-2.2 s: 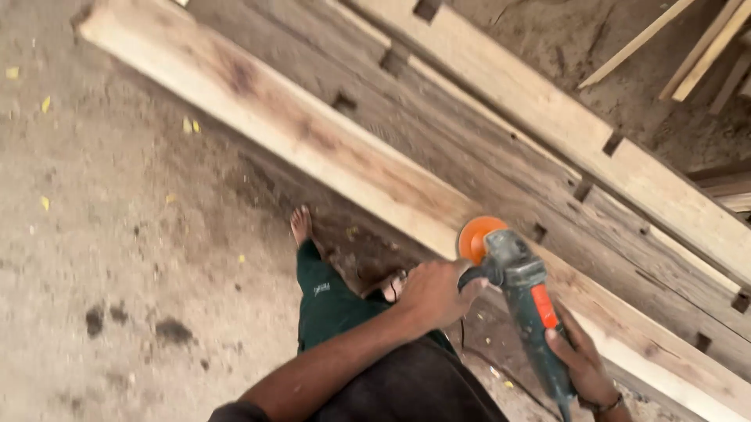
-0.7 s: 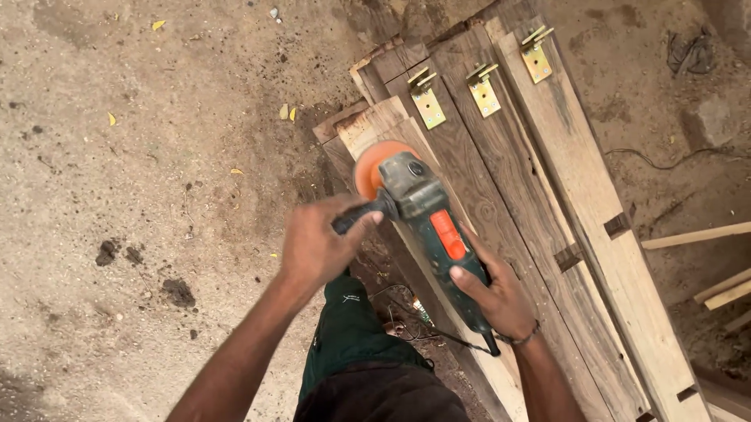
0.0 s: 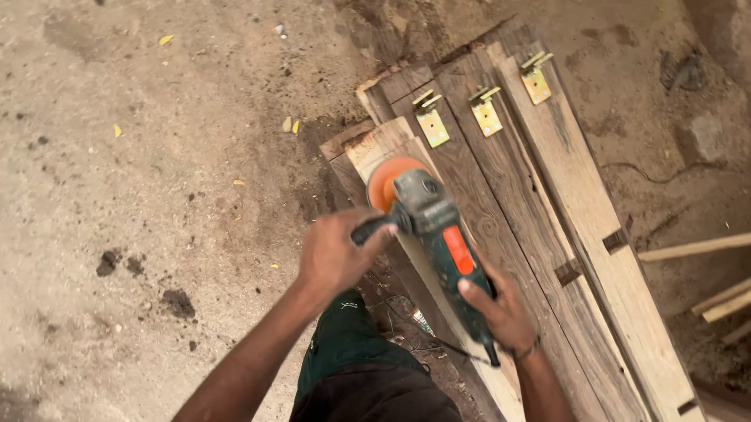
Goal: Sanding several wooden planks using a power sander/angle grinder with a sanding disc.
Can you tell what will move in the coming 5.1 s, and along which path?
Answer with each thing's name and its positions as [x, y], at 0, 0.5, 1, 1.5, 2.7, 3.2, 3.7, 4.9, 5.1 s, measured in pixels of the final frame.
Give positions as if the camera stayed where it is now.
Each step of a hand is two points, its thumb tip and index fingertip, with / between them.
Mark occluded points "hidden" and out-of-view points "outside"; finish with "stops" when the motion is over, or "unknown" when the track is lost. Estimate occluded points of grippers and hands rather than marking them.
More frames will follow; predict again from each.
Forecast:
green angle grinder with orange sanding disc: [442, 240] [468, 220] [465, 209] [499, 240] [470, 244] [478, 238] [501, 288] [511, 307] [475, 216]
left hand: [388, 232]/[383, 219] [422, 207]/[412, 194] [421, 197]/[416, 187] [457, 222]/[445, 208] [427, 220]/[424, 208] [433, 216]/[425, 203] [464, 265]/[451, 246] [486, 279]/[479, 262] [438, 199]/[434, 184]
right hand: [463, 288]/[469, 245] [485, 267]/[492, 229] [485, 258]/[496, 221] [514, 286]/[520, 250] [486, 290]/[495, 252] [504, 292]/[506, 256] [519, 346]/[522, 308] [518, 361]/[521, 328] [493, 274]/[495, 236]

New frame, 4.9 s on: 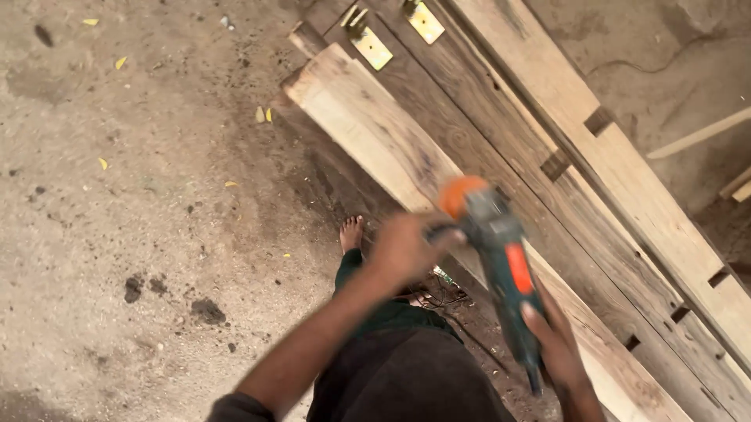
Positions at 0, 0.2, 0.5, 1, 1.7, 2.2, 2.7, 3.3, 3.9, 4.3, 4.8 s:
green angle grinder with orange sanding disc: [502, 258] [431, 180] [443, 185] [506, 253] [558, 314] [584, 357] [471, 236] [523, 275] [576, 329] [604, 357] [631, 402]
left hand: [460, 239]/[452, 224] [385, 176]/[381, 163] [388, 176]/[382, 163] [462, 240]/[451, 225] [525, 294]/[511, 276] [556, 324]/[549, 306] [436, 221]/[431, 207] [484, 253]/[472, 239] [546, 307]/[532, 294] [579, 332]/[565, 318] [617, 370]/[605, 353]
right hand: [526, 309]/[527, 273] [465, 233]/[465, 192] [473, 235]/[474, 196] [536, 306]/[536, 266] [575, 370]/[575, 331] [590, 407]/[589, 372] [497, 293]/[497, 254] [549, 331]/[546, 290] [597, 389]/[598, 350] [621, 415]/[616, 375] outside/[631, 420]

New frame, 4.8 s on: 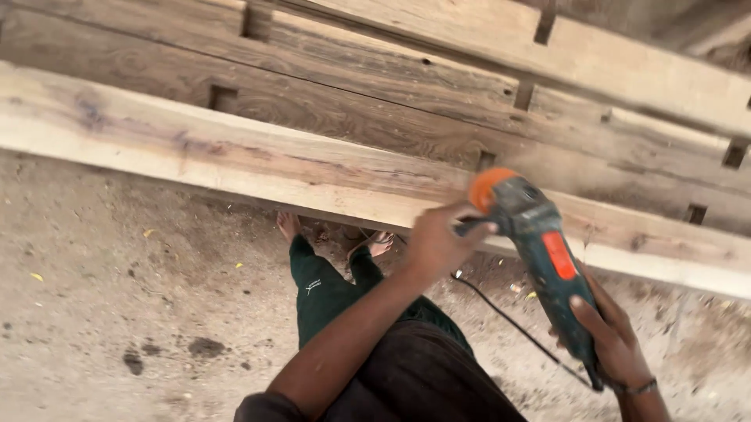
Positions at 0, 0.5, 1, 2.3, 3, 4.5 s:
green angle grinder with orange sanding disc: [541, 249] [427, 201] [142, 201] [189, 192] [282, 220] [401, 262]
left hand: [492, 226]/[483, 214] [370, 198]/[362, 189] [84, 228]/[85, 226] [118, 215]/[117, 210] [212, 231]/[206, 225] [337, 255]/[330, 246]
right hand: [571, 300]/[571, 262] [468, 235]/[471, 203] [198, 219]/[207, 175] [248, 218]/[265, 174] [336, 257]/[346, 211] [443, 312]/[456, 268]

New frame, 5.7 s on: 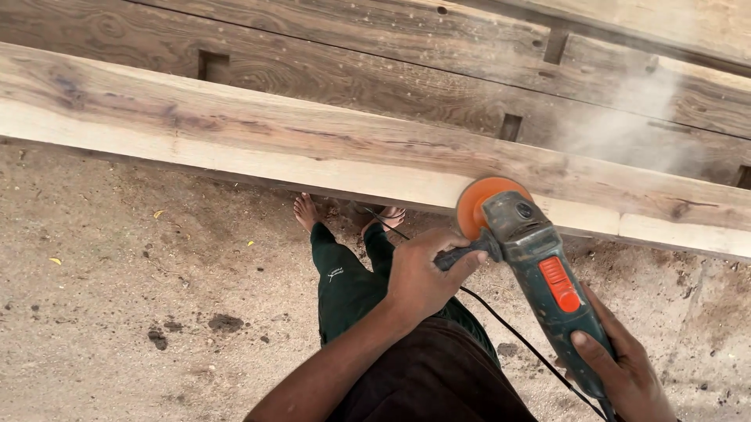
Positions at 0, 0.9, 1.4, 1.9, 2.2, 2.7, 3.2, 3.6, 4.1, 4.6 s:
green angle grinder with orange sanding disc: [540, 275] [289, 148] [254, 147] [368, 197] [424, 214] [534, 237] [604, 259] [631, 265] [384, 164] [533, 203]
left hand: [484, 258]/[467, 245] [221, 155]/[218, 151] [191, 158]/[190, 162] [303, 194]/[298, 194] [365, 211]/[354, 209] [479, 228]/[463, 223] [560, 241]/[539, 233] [596, 237]/[578, 227] [331, 170]/[321, 170] [482, 200]/[465, 196]
right hand: [577, 334]/[581, 290] [350, 193]/[353, 144] [305, 197]/[314, 145] [421, 255]/[429, 200] [475, 272]/[481, 221] [578, 293]/[577, 248] [631, 314]/[631, 276] [652, 307]/[648, 278] [453, 223]/[445, 170] [589, 261]/[583, 213]

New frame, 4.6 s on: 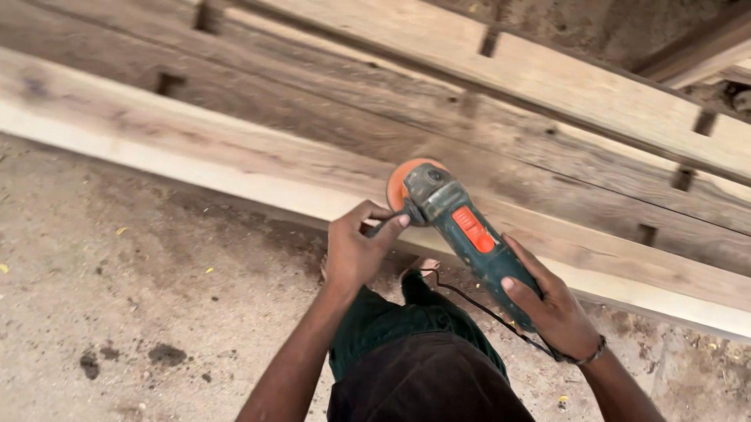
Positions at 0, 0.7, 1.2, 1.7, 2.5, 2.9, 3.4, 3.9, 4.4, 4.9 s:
green angle grinder with orange sanding disc: [455, 225] [566, 277] [609, 299] [358, 209] [442, 245] [551, 284] [581, 303] [597, 315] [573, 288] [402, 242]
left hand: [405, 219]/[393, 216] [518, 262]/[503, 257] [564, 269]/[549, 258] [307, 211]/[298, 206] [384, 246]/[370, 246] [502, 285]/[484, 281] [533, 292]/[516, 284] [547, 297]/[529, 287] [532, 279]/[516, 258] [346, 249]/[335, 250]
right hand: [507, 282]/[508, 238] [609, 343]/[606, 303] [639, 361]/[633, 323] [405, 259]/[405, 210] [496, 299]/[496, 251] [605, 346]/[596, 294] [633, 369]/[627, 318] [639, 381]/[636, 335] [609, 345]/[603, 309] [450, 290]/[448, 243]

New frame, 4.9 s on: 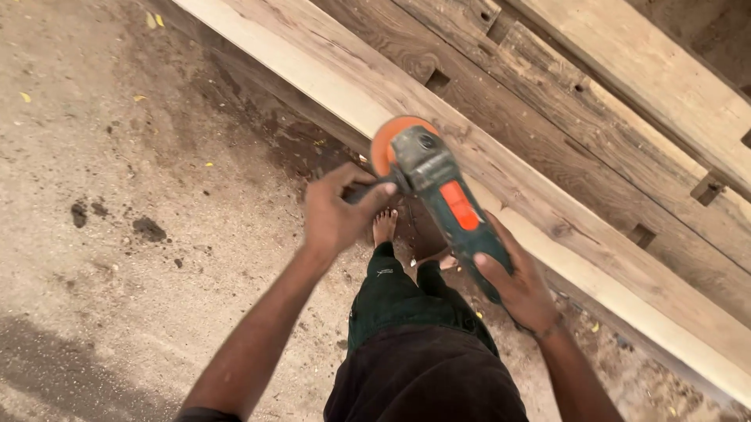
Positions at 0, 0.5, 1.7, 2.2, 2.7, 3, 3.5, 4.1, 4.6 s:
green angle grinder with orange sanding disc: [444, 199] [479, 246] [555, 313] [616, 343] [699, 391] [696, 362] outside outside outside
long two-tone wooden plank: [399, 111] [399, 111] [399, 111] [399, 111] [399, 111] [447, 172] [447, 73] [421, 87] [387, 71]
left hand: [387, 190]/[376, 188] [424, 224]/[408, 222] [512, 277]/[496, 268] [579, 304]/[558, 292] [682, 348]/[671, 329] [490, 233]/[462, 185] [524, 158]/[505, 111] [501, 165]/[482, 127] [426, 161]/[469, 121]
right hand: [478, 258]/[486, 216] [504, 313]/[522, 273] [572, 386]/[590, 350] [632, 419]/[644, 383] outside outside/[683, 404] outside/[750, 397] outside [730, 384]/[710, 333]

